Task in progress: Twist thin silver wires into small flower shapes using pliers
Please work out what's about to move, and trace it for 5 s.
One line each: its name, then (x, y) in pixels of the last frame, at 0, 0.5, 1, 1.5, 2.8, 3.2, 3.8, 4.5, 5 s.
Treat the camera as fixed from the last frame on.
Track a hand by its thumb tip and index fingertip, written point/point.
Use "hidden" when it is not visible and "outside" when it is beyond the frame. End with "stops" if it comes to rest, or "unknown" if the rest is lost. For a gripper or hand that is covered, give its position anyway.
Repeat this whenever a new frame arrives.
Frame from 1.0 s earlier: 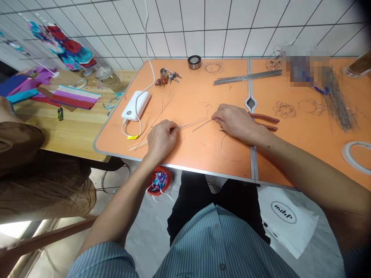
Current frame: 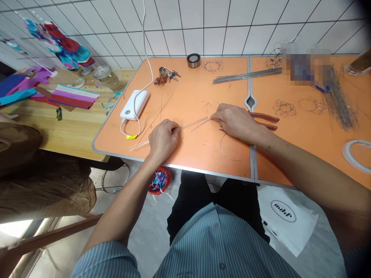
small bundle of thin silver wires: (180, 128) (181, 129) (182, 129) (183, 129) (169, 134) (169, 134) (170, 134) (174, 135) (174, 135)

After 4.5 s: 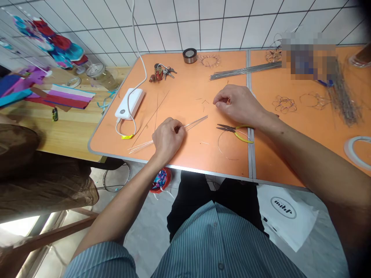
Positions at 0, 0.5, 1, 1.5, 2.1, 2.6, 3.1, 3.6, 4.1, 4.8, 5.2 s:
small bundle of thin silver wires: (170, 134) (170, 134) (177, 122) (177, 116) (228, 101) (231, 130) (211, 104) (185, 96) (197, 101) (196, 99) (192, 99)
large red-handled pliers: (275, 117) (275, 117) (247, 113) (252, 110) (236, 138) (214, 165) (228, 153) (220, 133) (201, 127) (199, 123) (196, 123)
left hand: (179, 128)/(181, 132) (180, 129)/(181, 133) (174, 124)/(176, 127) (172, 121)/(175, 124) (209, 128)/(201, 133) (211, 153)/(200, 157) (192, 131)/(187, 136) (178, 117)/(177, 119) (188, 119)/(185, 123) (186, 121)/(184, 123) (184, 120)/(182, 121)
right hand: (216, 102)/(213, 105) (217, 105)/(213, 108) (248, 111)/(251, 106) (254, 111)/(257, 114) (235, 135)/(224, 148) (197, 204)/(201, 170) (219, 161)/(217, 167) (222, 140)/(219, 143) (209, 134)/(205, 132) (207, 131)/(204, 129) (201, 131)/(205, 133)

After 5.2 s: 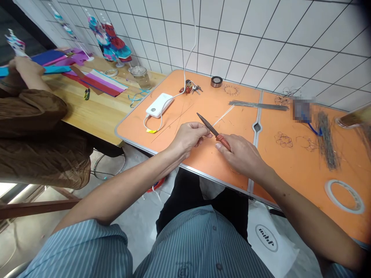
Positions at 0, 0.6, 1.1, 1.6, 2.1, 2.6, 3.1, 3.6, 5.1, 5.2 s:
small bundle of thin silver wires: (220, 119) (217, 117) (220, 113) (230, 104) (215, 116) (205, 124) (208, 120) (212, 123) stops
large red-handled pliers: (219, 137) (215, 136) (218, 131) (227, 124) (213, 134) (208, 137) (209, 137) (213, 142) stops
left hand: (209, 132)/(208, 133) (205, 131)/(204, 133) (209, 126)/(209, 128) (221, 119)/(215, 119) (205, 129)/(202, 130) (201, 131)/(197, 131) (207, 128)/(198, 127) (205, 130)/(201, 131) (201, 136)/(200, 138) (202, 135)/(200, 138)
right hand: (219, 143)/(219, 145) (216, 142)/(215, 144) (218, 137)/(221, 141) (223, 128)/(232, 136) (208, 135)/(219, 144) (203, 136)/(213, 145) (200, 134)/(207, 143) (203, 134)/(213, 145) (203, 140)/(205, 147) (204, 140)/(206, 148)

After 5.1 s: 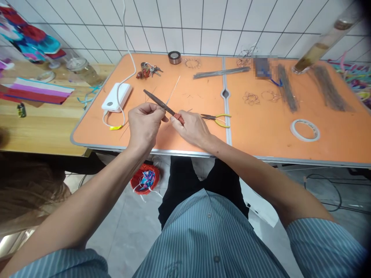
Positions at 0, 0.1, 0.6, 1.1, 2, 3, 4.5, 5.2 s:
small bundle of thin silver wires: (172, 93) (172, 92) (169, 94) (175, 94) (176, 89) (179, 95) (172, 106) (179, 91)
large red-handled pliers: (175, 115) (175, 115) (174, 114) (178, 115) (252, 117) (240, 113) stops
left hand: (165, 112)/(164, 115) (166, 111)/(164, 115) (168, 106)/(162, 114) (172, 105)/(167, 111) (168, 107)/(166, 110) (172, 109)/(172, 113) stops
right hand: (171, 117)/(177, 125) (172, 117)/(178, 125) (165, 115)/(174, 123) (172, 113)/(176, 121) (248, 116)/(260, 124) (169, 90)/(178, 97) (172, 105)/(172, 113) (168, 92)/(175, 100)

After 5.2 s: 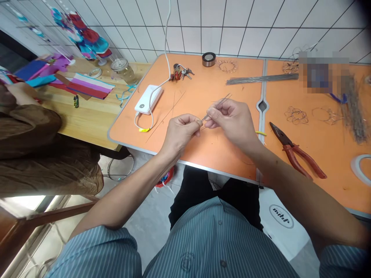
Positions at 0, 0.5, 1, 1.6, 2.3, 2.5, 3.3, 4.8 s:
small bundle of thin silver wires: (213, 108) (206, 118) (212, 105) (206, 121) (203, 128) (203, 128) (206, 120) (207, 126)
left hand: (203, 124)/(200, 127) (202, 124)/(198, 128) (196, 125)/(194, 128) (188, 122)/(185, 124) (188, 124)/(185, 127) (188, 125)/(185, 127) (211, 120)/(199, 126) (197, 135)/(194, 134)
right hand: (202, 109)/(208, 116) (201, 109)/(208, 117) (197, 108)/(203, 117) (207, 123)/(219, 126) (208, 125)/(216, 130) (214, 122)/(216, 130) (207, 117)/(199, 121) (221, 116)/(222, 119)

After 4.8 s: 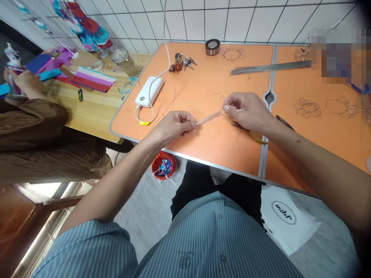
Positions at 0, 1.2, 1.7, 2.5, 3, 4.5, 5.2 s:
small bundle of thin silver wires: (209, 118) (210, 118) (211, 118) (210, 118) hidden (223, 90) (224, 94)
large red-handled pliers: (285, 124) (285, 124) (285, 124) (285, 124) (299, 144) (236, 128) (225, 123)
right hand: (224, 108)/(225, 111) (223, 110)/(224, 112) (225, 110)/(223, 112) (225, 110)/(224, 111) (293, 143)/(303, 136) (237, 137)/(230, 135) (226, 129)/(226, 115)

